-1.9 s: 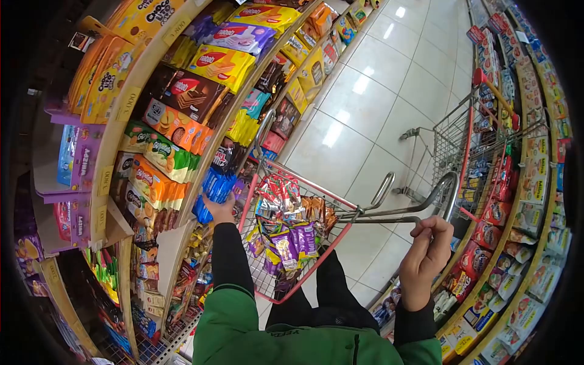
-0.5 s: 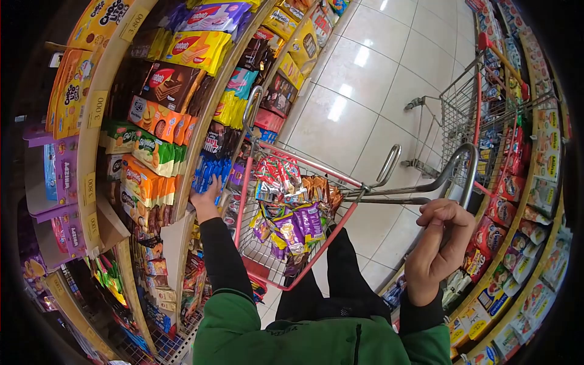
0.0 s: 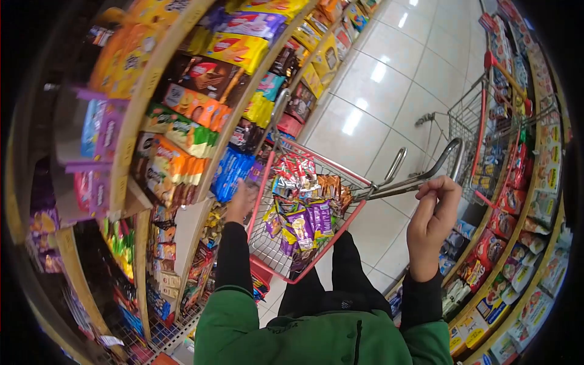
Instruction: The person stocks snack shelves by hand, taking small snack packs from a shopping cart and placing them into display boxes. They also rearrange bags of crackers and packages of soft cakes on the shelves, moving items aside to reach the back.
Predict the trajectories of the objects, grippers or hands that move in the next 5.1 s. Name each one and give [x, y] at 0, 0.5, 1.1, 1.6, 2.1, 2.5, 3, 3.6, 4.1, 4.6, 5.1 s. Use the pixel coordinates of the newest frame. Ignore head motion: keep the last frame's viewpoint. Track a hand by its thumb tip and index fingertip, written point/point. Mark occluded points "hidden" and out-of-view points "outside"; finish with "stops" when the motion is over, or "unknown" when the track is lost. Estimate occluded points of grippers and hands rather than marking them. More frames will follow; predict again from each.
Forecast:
purple and yellow Bonita snack pack: hidden hidden [311, 206] [294, 199] [289, 202] [275, 217] [167, 345] [162, 351] [154, 335] [153, 320] [162, 313]
left hand: [239, 181]/[250, 188] [271, 277]/[262, 269] [254, 320]/[255, 317] [266, 348]/[265, 343] [273, 352]/[273, 349] [236, 331]/[230, 327] [178, 344]/[155, 336] [177, 363]/[172, 346] [170, 348]/[169, 331] [173, 338]/[171, 316] [171, 327]/[167, 307]
right hand: [431, 192]/[429, 185] [444, 161]/[441, 150] [308, 226]/[308, 210] [292, 212]/[298, 202] [287, 213]/[291, 202] [269, 224]/[275, 210] [160, 349]/[155, 338] [142, 344]/[143, 339] [133, 328]/[137, 322] [125, 307]/[128, 304] [139, 298]/[146, 293]

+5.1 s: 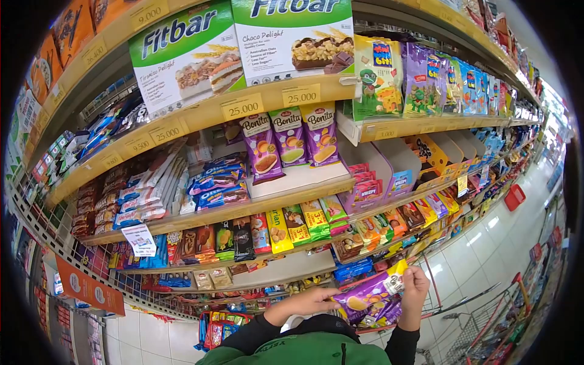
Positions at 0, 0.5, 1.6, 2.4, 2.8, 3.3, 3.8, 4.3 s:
purple and yellow Bonita snack pack: [371, 292] [354, 290] [372, 290] [377, 292] [393, 301] [392, 295] [394, 299] [392, 295]
left hand: [338, 309]/[346, 295] [348, 310]/[350, 283] [309, 285]/[312, 270] [224, 135]/[217, 126] [217, 103]/[210, 94] [218, 119]/[212, 110] [212, 112]/[206, 103] [212, 165]/[216, 163]
right hand: [406, 270]/[402, 272] [371, 274]/[371, 274] [400, 277]/[399, 279] [402, 281]/[402, 283] [418, 298]/[415, 302] [415, 294]/[413, 295] [413, 295]/[413, 293] [410, 288]/[409, 290]

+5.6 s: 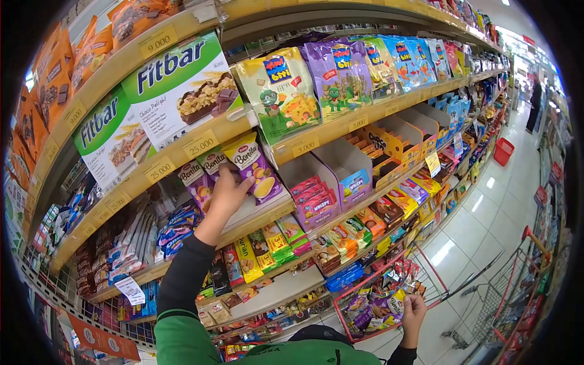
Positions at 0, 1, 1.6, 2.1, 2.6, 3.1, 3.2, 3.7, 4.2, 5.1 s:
purple and yellow Bonita snack pack: [388, 305] [389, 310] [389, 309] [353, 312] [307, 305] [284, 298] [283, 298] [285, 286] [276, 192] [259, 174]
left hand: [251, 178]/[234, 170] [263, 191]/[259, 158] [263, 194]/[255, 156] [317, 301]/[308, 263] [309, 321]/[314, 302] [285, 309]/[290, 295] [282, 312]/[287, 296] [278, 313]/[278, 297] [251, 307]/[251, 291] [256, 307]/[256, 292]
right hand: [407, 297]/[406, 299] [406, 302]/[405, 304] [405, 301]/[404, 304] [368, 300]/[368, 299] [315, 279]/[318, 275] [296, 276]/[295, 274] [295, 275]/[292, 277] [288, 284]/[291, 270] [278, 201]/[274, 175] [259, 191]/[264, 175]

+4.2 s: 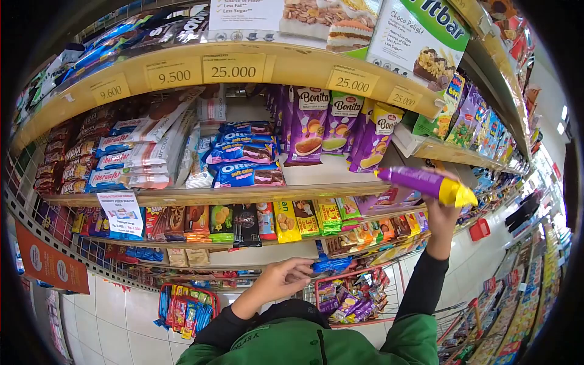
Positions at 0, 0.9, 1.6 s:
purple and yellow Bonita snack pack: [425, 185] [387, 150] [385, 148]
right hand: [420, 193]/[435, 173] [382, 166]/[388, 153] [386, 164]/[386, 158]

